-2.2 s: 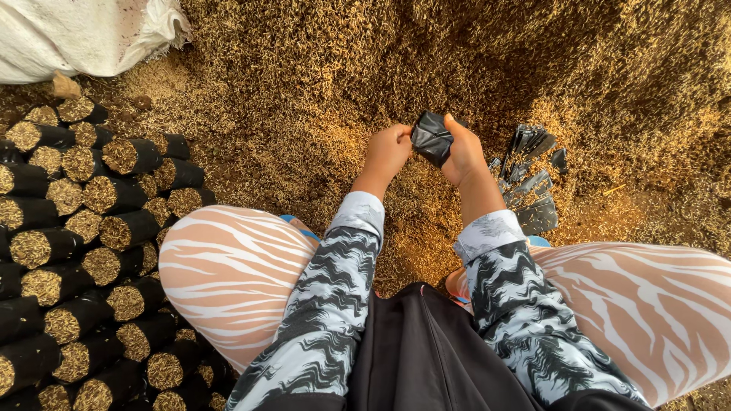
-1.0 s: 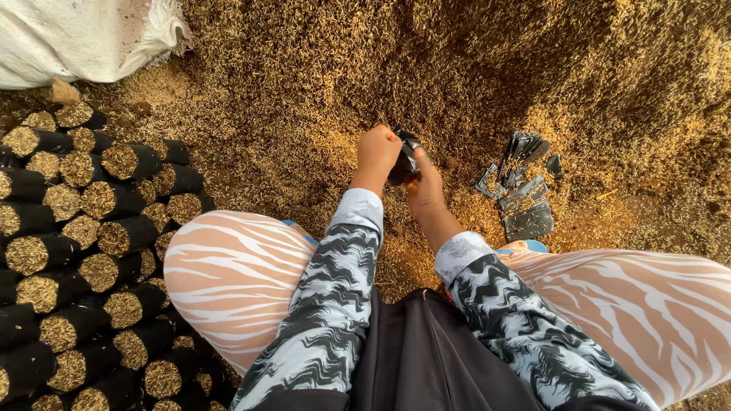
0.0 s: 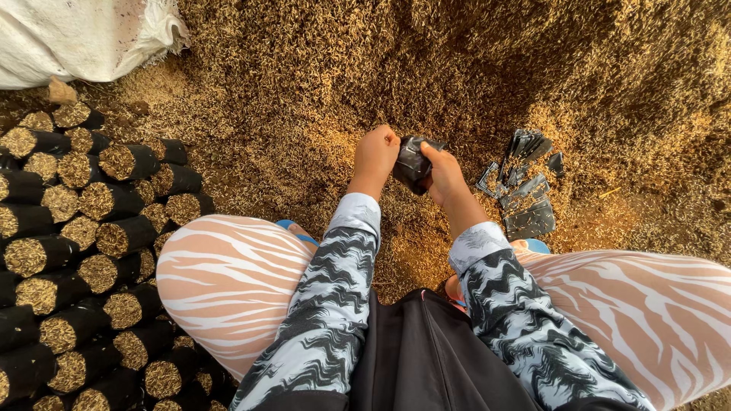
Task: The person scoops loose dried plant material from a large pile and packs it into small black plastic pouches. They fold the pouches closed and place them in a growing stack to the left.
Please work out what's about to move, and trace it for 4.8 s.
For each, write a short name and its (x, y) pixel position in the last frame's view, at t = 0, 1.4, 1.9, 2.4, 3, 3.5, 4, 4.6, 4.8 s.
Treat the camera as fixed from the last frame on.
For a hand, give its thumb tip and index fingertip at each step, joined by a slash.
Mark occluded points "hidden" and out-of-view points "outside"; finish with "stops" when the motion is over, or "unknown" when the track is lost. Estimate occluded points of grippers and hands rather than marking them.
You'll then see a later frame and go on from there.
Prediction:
small black plastic pouch: (416, 163) (379, 109) (404, 142) (409, 150) (414, 156) stops
left hand: (400, 141)/(395, 143) (363, 106)/(360, 107) (393, 140)/(388, 143) (396, 145)/(391, 141) (399, 145)/(392, 148) (403, 144)/(396, 147) (405, 157)/(389, 158) (400, 164)/(392, 165) (400, 163)/(391, 165)
right hand: (430, 143)/(423, 145) (386, 177)/(382, 158) (432, 162)/(432, 147) (408, 130)/(407, 120) (433, 133)/(438, 129) (458, 116)/(484, 98) (445, 152)/(449, 139) (411, 153)/(409, 142) (464, 117)/(461, 110)

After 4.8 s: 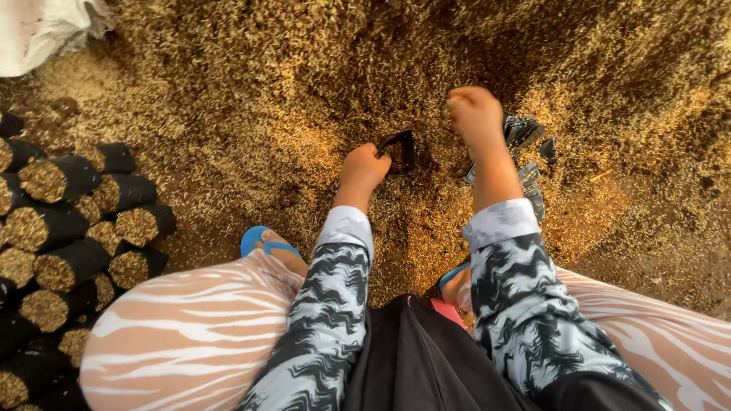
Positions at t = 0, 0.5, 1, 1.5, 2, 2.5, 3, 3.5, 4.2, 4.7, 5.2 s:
left hand: (387, 157)/(377, 159) (388, 157)/(383, 161) (387, 156)/(379, 158) (385, 153)/(378, 157) (380, 158)/(377, 160) (389, 145)/(382, 140) (392, 151)/(380, 133) (393, 137)/(392, 136) (392, 138)/(391, 138) (404, 150)/(380, 152) (394, 169)/(386, 176)
right hand: (456, 104)/(452, 96) (503, 94)/(557, 79) (445, 111)/(449, 99) (409, 163)/(397, 149) (397, 181)/(388, 156) (403, 168)/(417, 165) (423, 138)/(415, 134) (403, 177)/(402, 151) (465, 127)/(494, 107) (461, 130)/(470, 115) (411, 137)/(413, 126)

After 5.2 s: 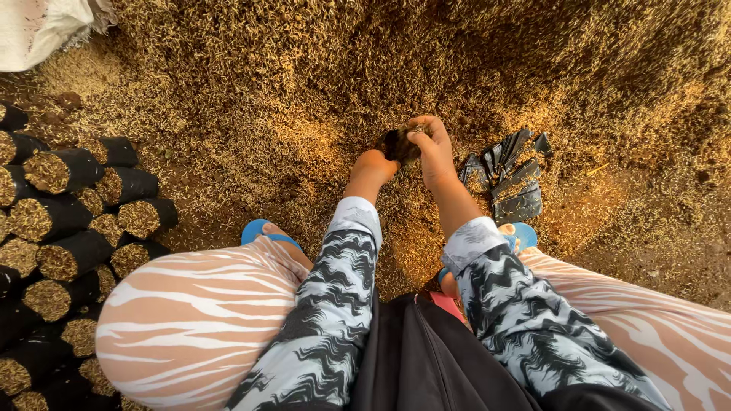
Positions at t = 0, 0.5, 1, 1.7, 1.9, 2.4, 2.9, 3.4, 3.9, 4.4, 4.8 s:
left hand: (395, 166)/(387, 172) (399, 160)/(390, 166) (397, 156)/(380, 167) (402, 167)/(391, 179) (397, 164)/(386, 171) (391, 165)/(388, 165) (397, 151)/(383, 158) (396, 152)/(380, 155) (398, 148)/(381, 154) (395, 149)/(385, 152) (393, 148)/(386, 151)
right hand: (412, 134)/(414, 123) (405, 162)/(394, 146) (415, 181)/(432, 152) (432, 132)/(429, 126) (417, 138)/(412, 129) (410, 183)/(399, 150) (417, 148)/(427, 143) (517, 96)/(542, 87) (513, 105)/(526, 94) (417, 140)/(412, 130) (411, 181)/(405, 147)

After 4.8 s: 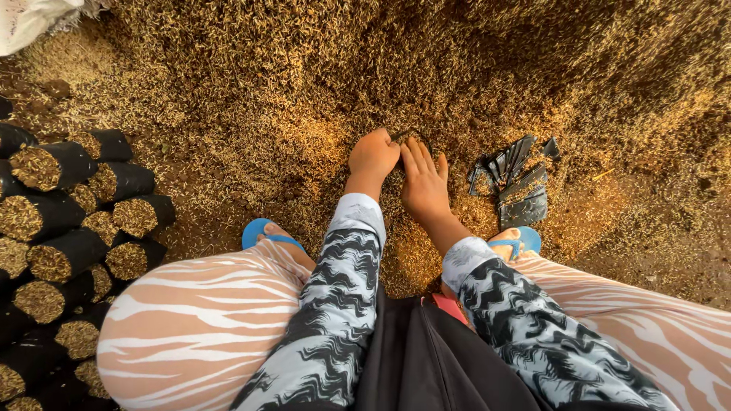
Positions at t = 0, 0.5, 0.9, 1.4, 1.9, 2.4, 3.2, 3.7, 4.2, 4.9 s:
small black plastic pouch: (403, 146) (410, 155) (410, 153) (408, 155) (410, 147) (407, 146) (412, 147) (409, 150) (415, 157) (406, 159)
left hand: (395, 145)/(388, 148) (403, 146)/(386, 155) (401, 142)/(385, 151) (403, 137)/(385, 154) (398, 153)/(389, 156) (395, 150)/(388, 151) (401, 134)/(396, 127) (408, 134)/(399, 129) (412, 148)/(388, 155) (397, 155)/(385, 160)
right hand: (413, 178)/(408, 144) (429, 163)/(428, 151) (426, 129)/(438, 115) (427, 109)/(430, 91) (446, 109)/(444, 110) (424, 146)/(418, 134) (429, 146)/(430, 129) (416, 132)/(420, 128) (427, 144)/(435, 141) (444, 139)/(439, 130)

